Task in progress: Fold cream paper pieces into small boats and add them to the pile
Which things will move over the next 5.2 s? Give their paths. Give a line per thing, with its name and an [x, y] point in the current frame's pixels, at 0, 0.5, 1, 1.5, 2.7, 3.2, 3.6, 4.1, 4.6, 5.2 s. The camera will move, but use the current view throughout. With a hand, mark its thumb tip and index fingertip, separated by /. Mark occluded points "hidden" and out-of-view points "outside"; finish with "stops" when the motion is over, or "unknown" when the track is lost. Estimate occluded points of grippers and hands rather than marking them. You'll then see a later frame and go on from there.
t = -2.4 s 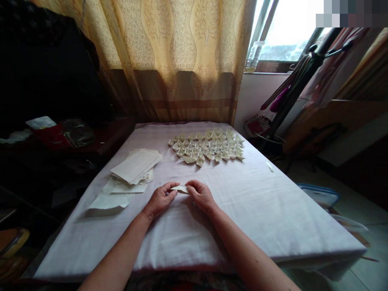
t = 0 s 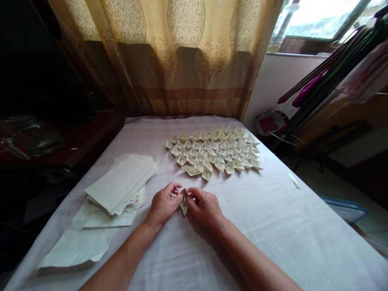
small cream paper boat: [184, 201] [187, 202] [185, 199] [187, 190] [217, 174] stops
left hand: [182, 194]/[182, 188] [180, 200]/[179, 206] [179, 198]/[179, 203] [183, 193]/[177, 203] [181, 193]/[177, 202] [147, 180]/[144, 176] [132, 176]/[134, 173] [140, 179]/[138, 173] unknown
right hand: [188, 198]/[185, 194] [193, 198]/[188, 193] [192, 196]/[191, 191] [195, 197]/[192, 201] [221, 182]/[218, 177] [211, 190]/[207, 191] stops

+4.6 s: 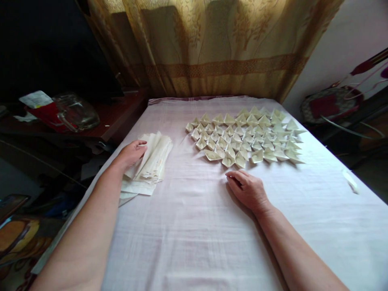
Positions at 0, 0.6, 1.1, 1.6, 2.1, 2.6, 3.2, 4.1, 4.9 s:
cream paper sheet: [136, 155] [136, 155] [141, 155] [142, 152] [137, 150] [144, 147] [138, 146] [200, 191] [201, 192]
right hand: [230, 178]/[226, 178] [230, 178]/[227, 178] [229, 177]/[227, 177] [230, 177]/[227, 177] [230, 177]/[227, 178] [230, 177]/[226, 178] [230, 177]/[226, 176] [221, 206]/[214, 207] [217, 192]/[221, 203]

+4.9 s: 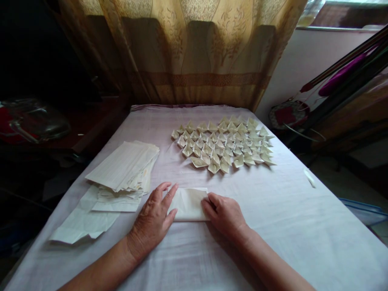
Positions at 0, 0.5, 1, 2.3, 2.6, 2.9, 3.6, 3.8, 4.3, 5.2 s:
left hand: [172, 205]/[178, 186] [192, 231]/[195, 208] [192, 227]/[195, 207] stops
right hand: [205, 200]/[210, 210] [205, 197]/[205, 185] [203, 198]/[201, 200] [204, 198]/[202, 200] [204, 198]/[202, 200] [204, 198]/[202, 200] [204, 199]/[202, 201] [205, 199]/[202, 201] [204, 199]/[202, 201] [212, 214]/[208, 201]

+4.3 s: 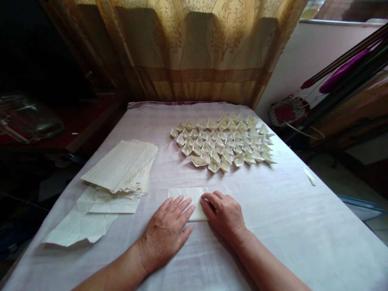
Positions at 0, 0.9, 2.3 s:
left hand: [193, 227]/[196, 209] [191, 226]/[195, 208] [164, 247]/[175, 224]
right hand: [205, 199]/[203, 201] [213, 214]/[208, 201] [209, 243]/[199, 217]

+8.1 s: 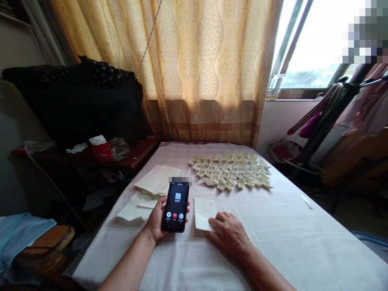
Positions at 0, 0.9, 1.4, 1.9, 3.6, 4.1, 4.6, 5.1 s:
black smartphone: [176, 205] [179, 208] [179, 209] [174, 205] [52, 215] hidden hidden hidden
left hand: [170, 197]/[185, 198] [173, 199]/[188, 203] [174, 199]/[188, 204] [166, 197]/[181, 199] [69, 210]/[58, 209] [199, 230]/[204, 227] [197, 221]/[198, 209] [197, 226]/[202, 219]
right hand: [208, 230]/[212, 228] [207, 232]/[205, 227] [206, 232]/[205, 227] [206, 230]/[205, 226] [210, 229]/[204, 224] [209, 233]/[205, 231] [217, 221]/[218, 230] [214, 220]/[212, 213]

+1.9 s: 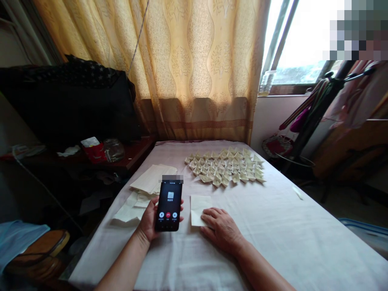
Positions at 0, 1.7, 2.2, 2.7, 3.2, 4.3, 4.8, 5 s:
black smartphone: [170, 204] [45, 221] hidden hidden hidden hidden hidden hidden
left hand: [162, 197]/[177, 197] [63, 215]/[51, 214] [196, 227]/[201, 223] [194, 218]/[195, 207] [194, 223]/[199, 216] [194, 215]/[196, 216] [194, 204]/[196, 192] [197, 209]/[202, 205]
right hand: [203, 227]/[202, 223] [206, 225]/[201, 221] [205, 229]/[202, 228] [213, 217]/[215, 225] [210, 216]/[208, 210] [213, 218]/[209, 220] [212, 204]/[213, 211] [212, 203]/[212, 210]

